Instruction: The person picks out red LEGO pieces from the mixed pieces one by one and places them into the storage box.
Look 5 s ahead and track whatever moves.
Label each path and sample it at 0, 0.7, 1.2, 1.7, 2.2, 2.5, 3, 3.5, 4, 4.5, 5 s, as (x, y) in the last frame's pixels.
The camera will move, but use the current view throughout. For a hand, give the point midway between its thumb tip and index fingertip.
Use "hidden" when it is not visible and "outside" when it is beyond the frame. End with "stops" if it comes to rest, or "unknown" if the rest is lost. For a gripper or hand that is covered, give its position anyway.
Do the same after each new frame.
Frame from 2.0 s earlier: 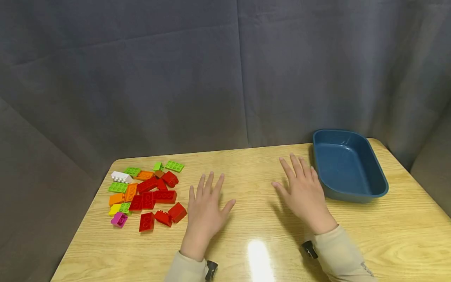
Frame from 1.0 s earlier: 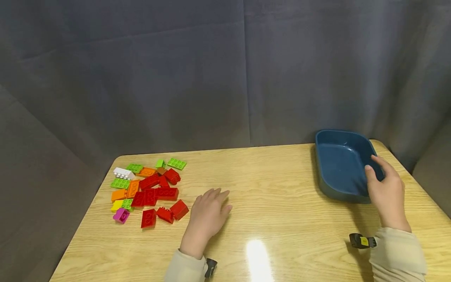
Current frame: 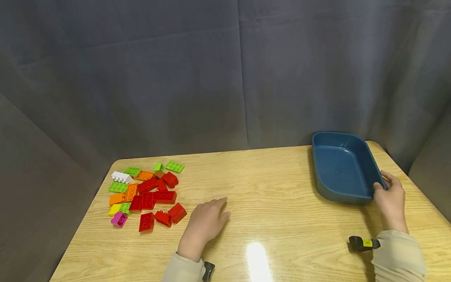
blue storage box: (347, 168) (331, 164) (323, 165) (301, 168) (284, 170) (279, 171) (270, 172) (267, 171) stops
right hand: (372, 176) (353, 174) (343, 178) (325, 177) (309, 177) (305, 177) (295, 176) (294, 176) stops

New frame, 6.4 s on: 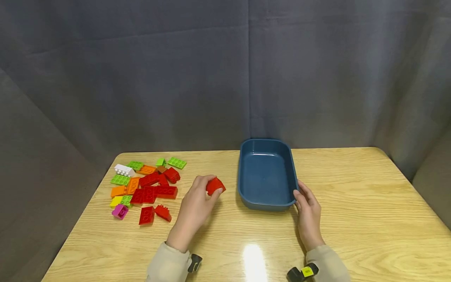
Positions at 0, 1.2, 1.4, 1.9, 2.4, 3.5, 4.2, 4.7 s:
small red LEGO brick: (215, 186) (246, 183) (252, 185) (254, 188) (258, 200) stops
left hand: (220, 181) (251, 180) (257, 182) (258, 185) (258, 188) (215, 215) (173, 210) (168, 208)

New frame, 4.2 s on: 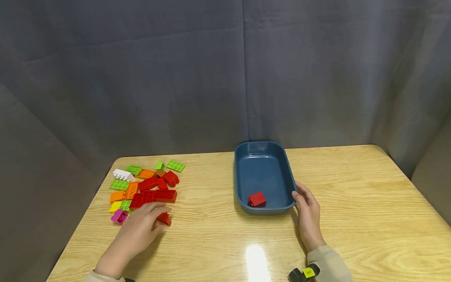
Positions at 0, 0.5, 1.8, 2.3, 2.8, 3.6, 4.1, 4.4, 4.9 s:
curved red LEGO brick: (164, 219) (164, 219) (166, 217) (178, 211) (195, 202) (215, 191) (225, 189) (233, 190) (239, 192)
left hand: (173, 214) (168, 211) (171, 211) (181, 206) (198, 197) (216, 188) (227, 185) (234, 186) (239, 189)

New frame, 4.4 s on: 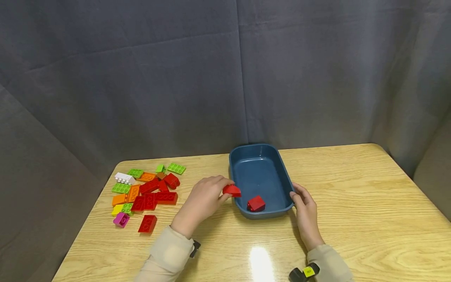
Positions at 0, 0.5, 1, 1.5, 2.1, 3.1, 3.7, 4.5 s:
curved red LEGO brick: (232, 190) (238, 192) (239, 192) (244, 190) (255, 192) (257, 196) stops
left hand: (234, 187) (239, 189) (240, 189) (245, 188) (254, 189) (255, 189) (239, 187) (204, 195)

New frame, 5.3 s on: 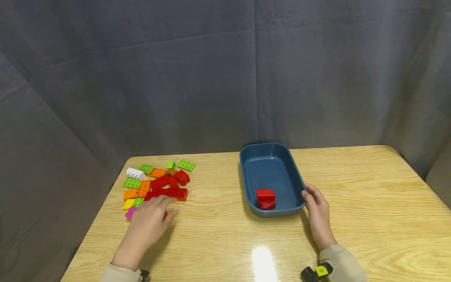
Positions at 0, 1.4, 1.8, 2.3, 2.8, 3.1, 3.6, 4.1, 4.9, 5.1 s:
red 2x3 LEGO brick: hidden (160, 220) (164, 219) (179, 212) (201, 209) (214, 206) (226, 191) (238, 184) (259, 184) (256, 186)
left hand: (181, 203) (170, 215) (175, 213) (188, 208) (209, 204) (220, 202) (232, 188) (243, 180) (263, 182) (264, 182)

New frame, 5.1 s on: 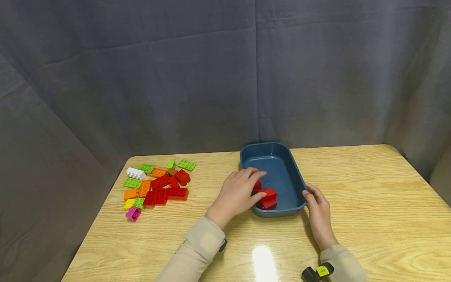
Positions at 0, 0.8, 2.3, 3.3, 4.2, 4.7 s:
left hand: (264, 182) (259, 183) (219, 178) (189, 187) (188, 191) (191, 188)

